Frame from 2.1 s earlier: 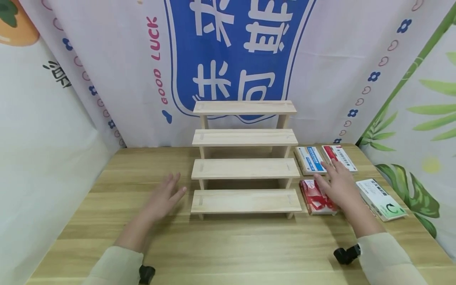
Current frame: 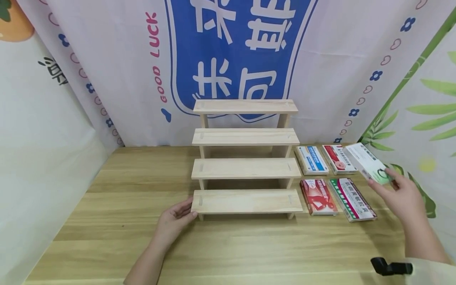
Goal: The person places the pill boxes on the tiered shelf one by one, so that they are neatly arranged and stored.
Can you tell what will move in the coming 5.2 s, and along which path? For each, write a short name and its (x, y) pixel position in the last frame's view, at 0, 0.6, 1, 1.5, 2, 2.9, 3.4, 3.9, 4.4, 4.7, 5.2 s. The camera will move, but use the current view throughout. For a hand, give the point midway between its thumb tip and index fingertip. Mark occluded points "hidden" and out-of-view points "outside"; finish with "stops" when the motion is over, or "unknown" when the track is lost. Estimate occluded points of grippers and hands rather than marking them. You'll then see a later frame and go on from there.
white and green pill box: (368, 163) (316, 114) (270, 103) (240, 105) (238, 103) (229, 102) stops
right hand: (371, 173) (320, 123) (277, 110) (246, 109) (249, 107) (241, 101) (268, 107) (308, 130) (336, 157) (345, 177) (350, 201)

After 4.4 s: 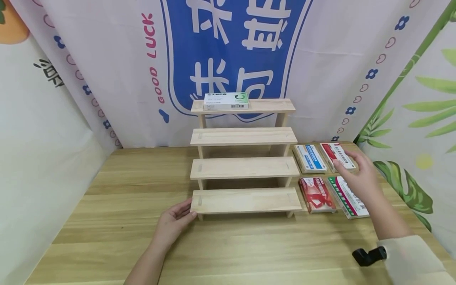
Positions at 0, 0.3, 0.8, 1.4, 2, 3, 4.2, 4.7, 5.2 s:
white pill box with magenta and green stripes: (347, 197) (347, 197) (350, 196) (351, 197) (349, 176) (298, 112) (273, 102) (268, 101) (269, 101)
right hand: (333, 155) (343, 175) (348, 199) (348, 206) (349, 187) (302, 122) (288, 104) (282, 102) (292, 106)

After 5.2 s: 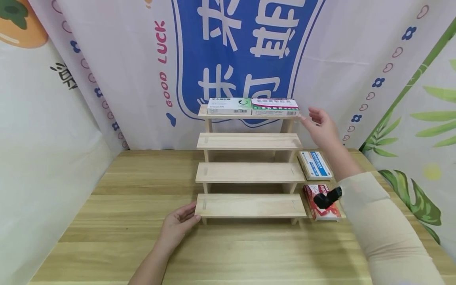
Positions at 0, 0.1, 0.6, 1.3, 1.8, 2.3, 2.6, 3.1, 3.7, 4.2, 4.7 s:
red pill box with a figure picture: (322, 203) (322, 203) (322, 203) (322, 203) (321, 201) (322, 199) (324, 198) (325, 196) (331, 178) (323, 153) (283, 142)
right hand: (299, 112) (302, 116) (318, 140) (323, 184) (317, 201) (316, 206) (323, 205) (326, 203) (335, 185) (328, 160) (290, 146)

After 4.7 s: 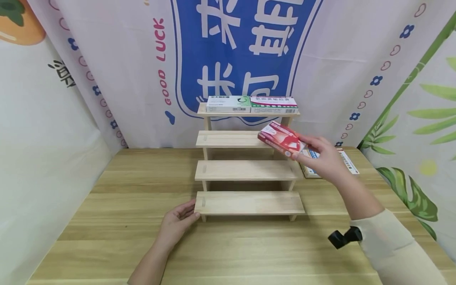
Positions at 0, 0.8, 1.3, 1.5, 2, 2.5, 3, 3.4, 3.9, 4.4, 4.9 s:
red pill box with a figure picture: (282, 140) (230, 140) (226, 139) stops
right hand: (288, 144) (237, 143) (235, 140) (235, 139) (235, 137) (261, 140) (309, 148) (328, 158) (339, 168) (339, 171) (345, 163)

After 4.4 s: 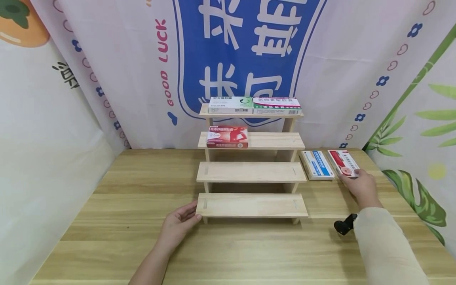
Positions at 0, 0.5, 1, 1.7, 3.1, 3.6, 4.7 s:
white pill box with red band: (344, 164) (348, 158) (341, 143) (297, 146) (273, 138) stops
right hand: (343, 173) (350, 165) (348, 154) (310, 155) (288, 141) (293, 138) (313, 168)

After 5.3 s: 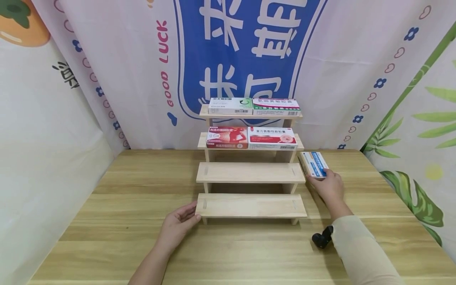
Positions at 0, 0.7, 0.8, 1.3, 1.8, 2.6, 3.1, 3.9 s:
blue and white pill box: (315, 165) (322, 165) (326, 163) (334, 153) (321, 140) (253, 154) (233, 171) (228, 174)
right hand: (311, 172) (320, 171) (323, 170) (336, 161) (326, 151) (265, 162) (244, 177) (238, 179)

